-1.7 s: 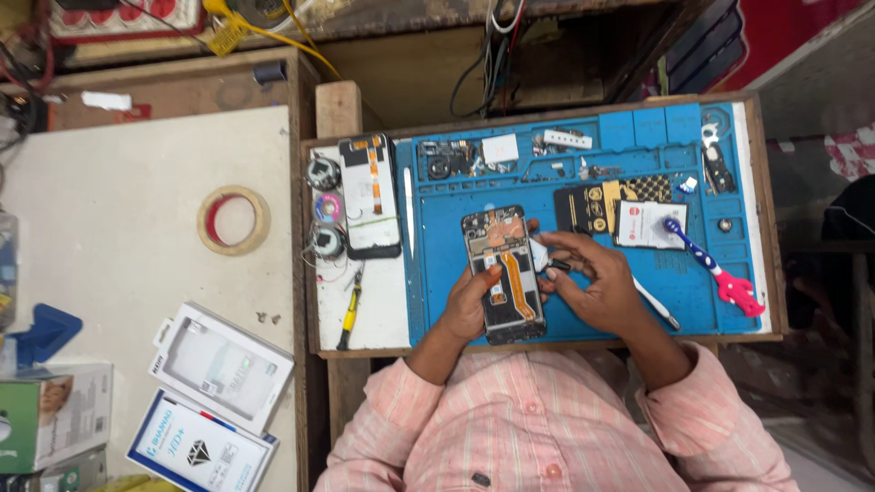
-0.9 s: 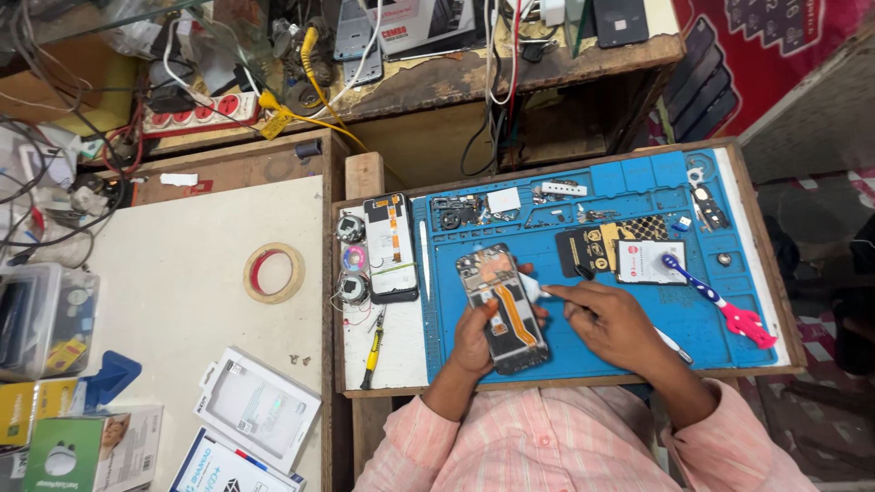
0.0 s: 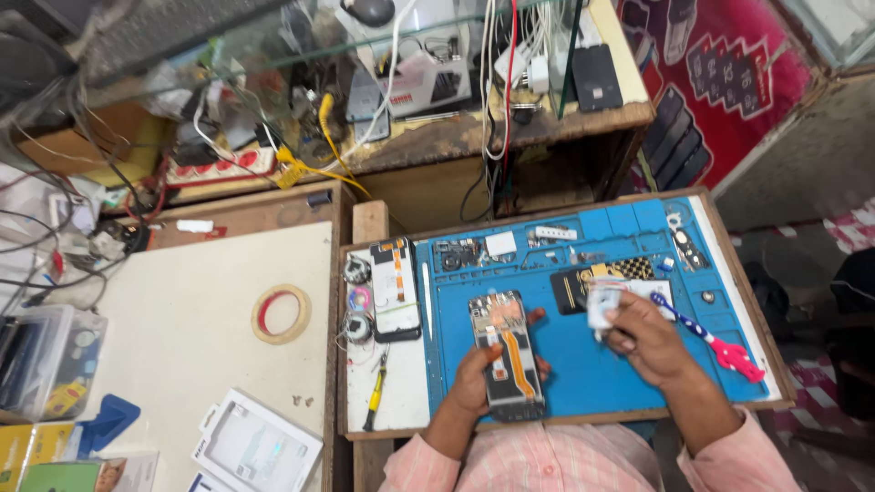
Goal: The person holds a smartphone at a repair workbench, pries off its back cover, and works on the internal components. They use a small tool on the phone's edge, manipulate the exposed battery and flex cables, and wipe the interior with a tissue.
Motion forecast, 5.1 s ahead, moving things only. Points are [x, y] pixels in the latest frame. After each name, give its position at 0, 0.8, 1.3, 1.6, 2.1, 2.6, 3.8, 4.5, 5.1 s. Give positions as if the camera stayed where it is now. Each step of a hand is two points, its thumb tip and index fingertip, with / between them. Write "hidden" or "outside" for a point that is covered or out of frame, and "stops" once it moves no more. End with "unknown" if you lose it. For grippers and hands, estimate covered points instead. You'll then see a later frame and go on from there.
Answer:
opened smartphone with orange flex cables: [507, 355] [517, 362] [521, 362] [523, 360] [525, 362] [530, 365] stops
white glue tube: [603, 306] [603, 359] [571, 386] [547, 396] [539, 396] [537, 380] [630, 326] [556, 356] [554, 380]
left hand: [499, 344]/[534, 320] [459, 337]/[538, 335] [463, 333]/[540, 331] [468, 332]/[543, 333] [469, 333]/[547, 337] [476, 340]/[543, 348] [463, 341]/[546, 338] [465, 346]/[547, 352] [464, 345]/[545, 347]
right hand: [608, 314]/[596, 307] [623, 337]/[602, 361] [572, 379]/[553, 399] [536, 398]/[544, 387] [532, 402]/[538, 384] [536, 384]/[543, 373] [622, 325]/[606, 333] [545, 356]/[558, 353] [546, 380]/[560, 371]

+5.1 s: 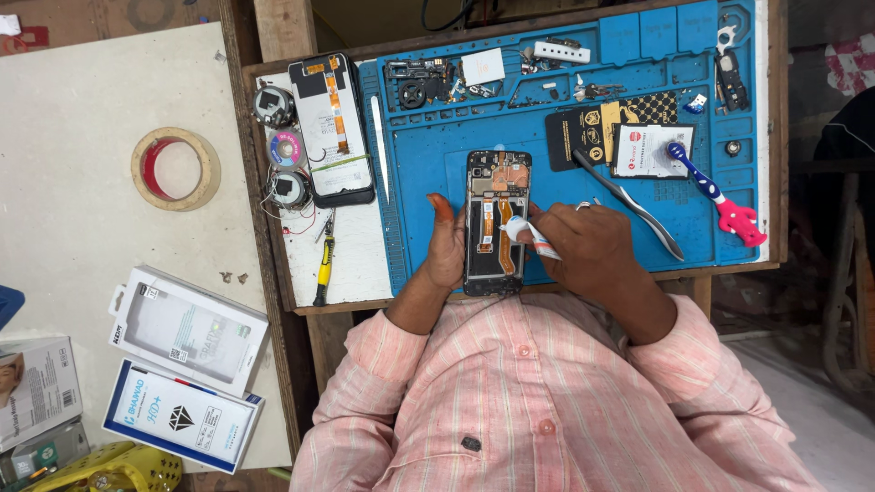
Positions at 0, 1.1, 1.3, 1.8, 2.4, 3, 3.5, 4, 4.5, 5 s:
opened smartphone with orange flex cables: [496, 223] [491, 215] [492, 215] [489, 214] [494, 220] [490, 216] [480, 209] stops
white glue tube: [530, 235] [516, 275] [506, 272] [570, 229] [545, 205] [548, 220] [544, 238] [540, 255] [541, 239] [534, 231]
left hand: [426, 195]/[521, 197] [419, 198]/[512, 178] [421, 197]/[513, 178] [421, 196]/[514, 175] [431, 204]/[519, 200] [427, 201]/[508, 180] [414, 199]/[504, 171] [409, 204]/[492, 168] [412, 202]/[493, 169] [416, 202]/[495, 171]
right hand: [521, 236]/[538, 226] [509, 278]/[523, 265] [500, 278]/[513, 261] [563, 225]/[562, 215] [541, 200]/[547, 190] [547, 221]/[549, 209] [536, 236]/[541, 221] [535, 256]/[539, 241] [535, 242]/[540, 222] [532, 238]/[535, 219]

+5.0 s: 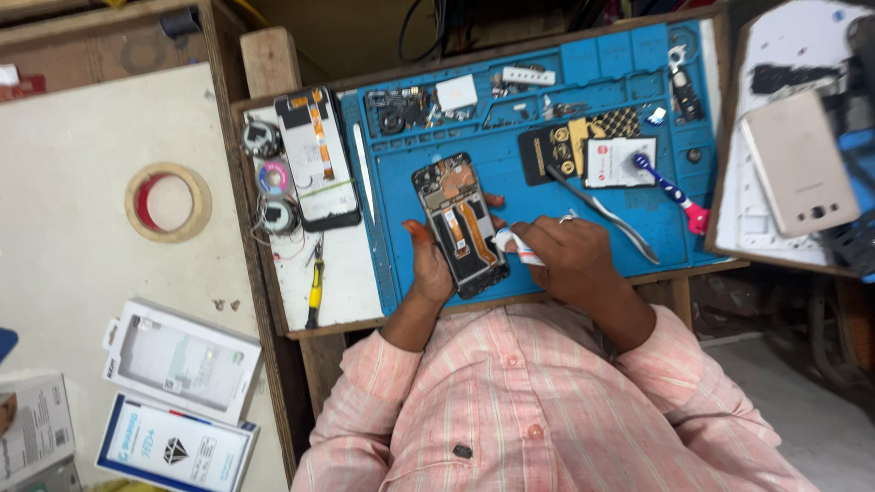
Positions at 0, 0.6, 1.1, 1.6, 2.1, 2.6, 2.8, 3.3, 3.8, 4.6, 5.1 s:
white glue tube: [515, 245] [535, 187] [510, 189] [500, 192] [488, 193] [487, 192] [486, 193] [487, 195] [484, 195] [489, 194] [491, 188]
small black glue cap: hidden hidden hidden hidden [542, 196] [522, 183] [515, 186] [515, 186] [514, 186] [511, 194] [519, 188]
left hand: [401, 223]/[475, 190] [430, 212]/[474, 173] [452, 227]/[486, 193] [453, 216]/[482, 181] [444, 219]/[460, 178] [443, 218]/[459, 180] [443, 218]/[461, 179] [444, 220]/[469, 187] [448, 223]/[457, 180] [463, 225]/[463, 180] [463, 215]/[468, 175]
right hand: [514, 252]/[516, 233] [545, 179]/[534, 181] [506, 178]/[516, 173] [536, 176]/[520, 152] [541, 201]/[546, 183] [535, 187]/[538, 175] [530, 192]/[534, 183] [531, 194]/[535, 185] [527, 202]/[534, 193] [512, 194]/[527, 201] [516, 196]/[528, 185]

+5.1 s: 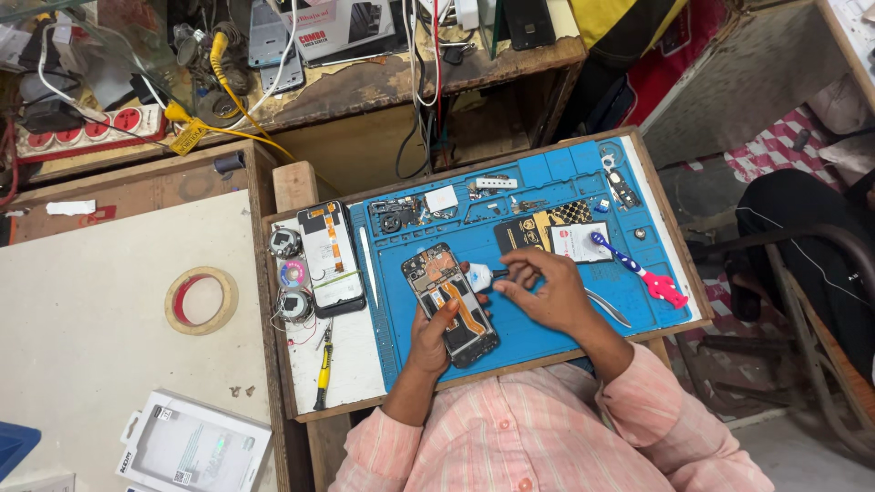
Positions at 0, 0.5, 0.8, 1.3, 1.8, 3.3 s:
white glue tube: [479, 276] [481, 277] [482, 279] [491, 288] [497, 248] [497, 248]
small black glue cap: [500, 273] [503, 275] [502, 279] [514, 286] [528, 243] [528, 243]
left hand: [455, 301]/[458, 267] [458, 300]/[462, 267] [456, 300]/[459, 268] [463, 311]/[475, 278] [434, 304]/[457, 273] [445, 301]/[451, 272]
right hand: [500, 281]/[510, 272] [501, 276]/[510, 273] [501, 278]/[508, 272] [492, 307]/[493, 271] [537, 264]/[553, 227] [584, 240]/[582, 223]

